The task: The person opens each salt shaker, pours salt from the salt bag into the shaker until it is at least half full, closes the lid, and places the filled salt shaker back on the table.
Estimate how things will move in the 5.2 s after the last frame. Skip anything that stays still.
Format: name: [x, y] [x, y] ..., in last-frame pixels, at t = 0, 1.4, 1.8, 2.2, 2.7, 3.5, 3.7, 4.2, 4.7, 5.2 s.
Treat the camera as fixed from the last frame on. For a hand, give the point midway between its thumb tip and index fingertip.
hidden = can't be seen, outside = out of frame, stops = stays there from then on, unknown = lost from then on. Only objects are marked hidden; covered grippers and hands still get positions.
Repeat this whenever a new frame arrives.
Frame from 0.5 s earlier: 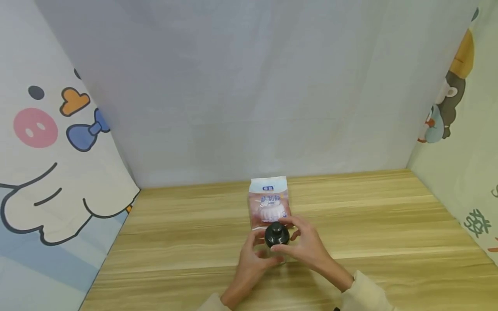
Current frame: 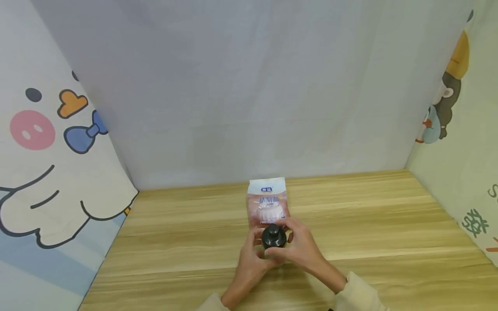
right hand: [265, 233] [263, 233] [266, 234] [264, 232] [265, 222] [267, 235] [263, 226] [265, 234] [263, 229] [267, 234]

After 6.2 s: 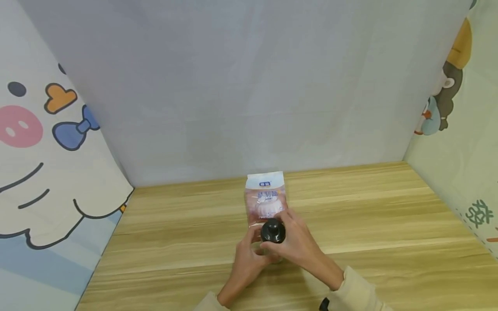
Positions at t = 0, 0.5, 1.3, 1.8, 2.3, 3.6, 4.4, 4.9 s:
black shaker lid: [273, 232] [279, 229] [312, 237] [325, 247] [335, 257] [343, 264] stops
left hand: [271, 235] [271, 236] [271, 236] [271, 235] [271, 236] [269, 238] [248, 222] [241, 198]
right hand: [263, 225] [271, 226] [300, 232] [312, 242] [321, 252] [326, 249] [326, 228] [319, 208]

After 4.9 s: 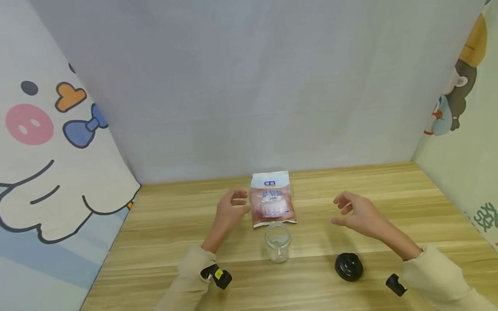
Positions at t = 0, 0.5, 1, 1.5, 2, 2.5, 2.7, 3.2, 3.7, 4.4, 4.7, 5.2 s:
pink and white salt bag: [272, 199] [272, 199] [272, 199] [272, 199] [272, 199] [272, 198] [273, 198] [273, 198] [274, 198] [280, 193] [283, 188] [292, 179]
left hand: [245, 197] [243, 184] [245, 178] [247, 177] [250, 179] [250, 177] [251, 177] [254, 176] [256, 175] [260, 170] [261, 166] [263, 161]
right hand: [323, 209] [314, 198] [300, 198] [295, 209] [288, 211] [287, 213] [288, 213] [290, 216] [292, 215] [295, 210] [300, 205] [314, 194]

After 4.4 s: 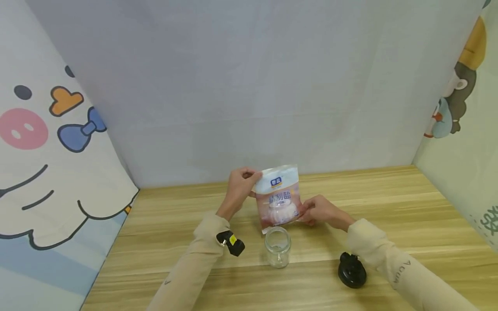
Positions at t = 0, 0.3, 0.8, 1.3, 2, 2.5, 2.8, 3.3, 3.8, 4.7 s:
pink and white salt bag: [278, 198] [281, 193] [290, 184] [296, 184] [303, 191] [304, 196] [302, 198] [303, 204] [303, 211] [302, 214]
left hand: [258, 173] [259, 169] [260, 165] [260, 169] [260, 184] [261, 191] [260, 195] [259, 204] [260, 213] [259, 221]
right hand: [294, 214] [298, 209] [312, 198] [326, 193] [338, 190] [340, 190] [341, 189] [340, 189] [339, 191] [334, 192]

